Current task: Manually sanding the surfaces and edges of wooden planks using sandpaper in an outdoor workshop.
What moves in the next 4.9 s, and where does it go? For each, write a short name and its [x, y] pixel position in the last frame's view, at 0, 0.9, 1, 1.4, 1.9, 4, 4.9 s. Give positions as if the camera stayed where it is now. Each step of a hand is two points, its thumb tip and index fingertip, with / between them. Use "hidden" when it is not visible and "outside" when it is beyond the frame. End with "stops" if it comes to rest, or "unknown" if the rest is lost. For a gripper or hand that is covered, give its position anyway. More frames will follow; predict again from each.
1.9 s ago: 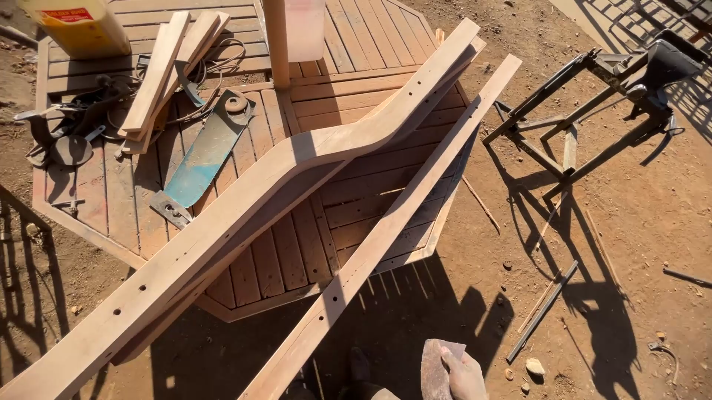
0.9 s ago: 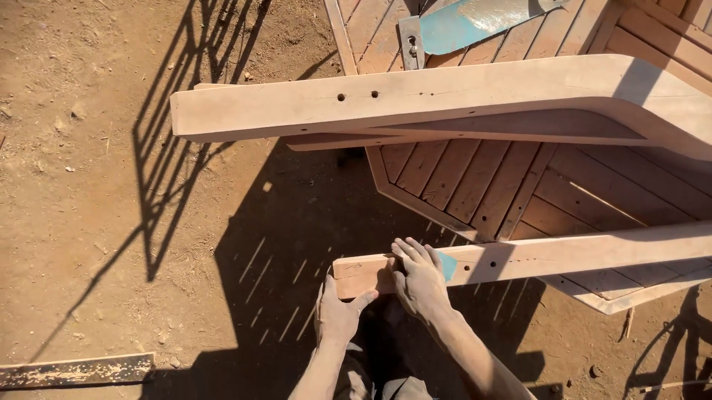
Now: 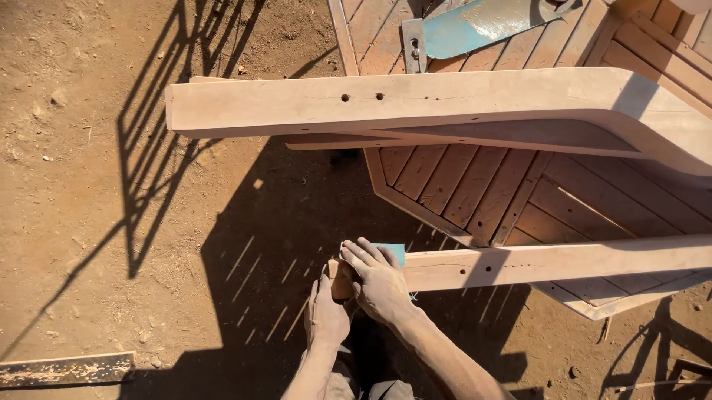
teal sandpaper sheet: [388, 256] [591, 273] [549, 261] [473, 248] [453, 263] [543, 296] [495, 253]
long straight wooden plank: [590, 259] [627, 259] [621, 255] [621, 256] [644, 259] [628, 277] [628, 254]
left hand: [362, 295]/[337, 277] [372, 291]/[328, 276] [373, 291]/[333, 277] [376, 291]/[347, 279] [372, 299]/[360, 247] [382, 315]/[365, 280] [386, 285]/[337, 229]
right hand: [362, 283]/[352, 253] [533, 253]/[537, 232] [498, 255]/[502, 229] [445, 260]/[439, 238] [424, 277]/[418, 246] [501, 310]/[513, 265] [460, 273]/[452, 241]

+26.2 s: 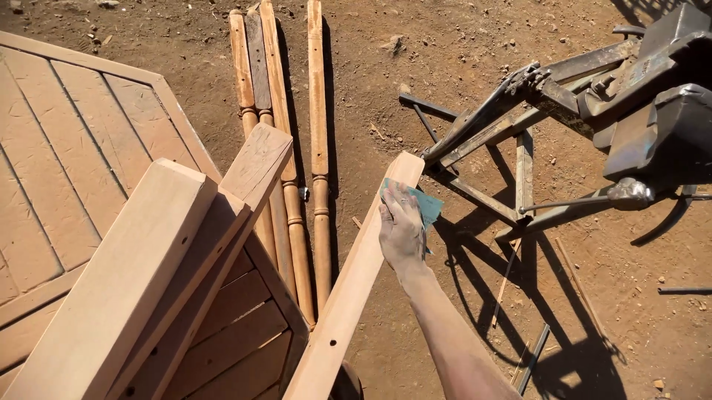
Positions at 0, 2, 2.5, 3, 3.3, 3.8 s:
teal sandpaper sheet: [419, 204] [422, 178] [374, 296] [354, 334] [370, 301] outside
right hand: [380, 215]/[384, 200] [379, 176]/[388, 160] [332, 319]/[333, 293] [314, 365]/[312, 329] [334, 328]/[332, 297] outside

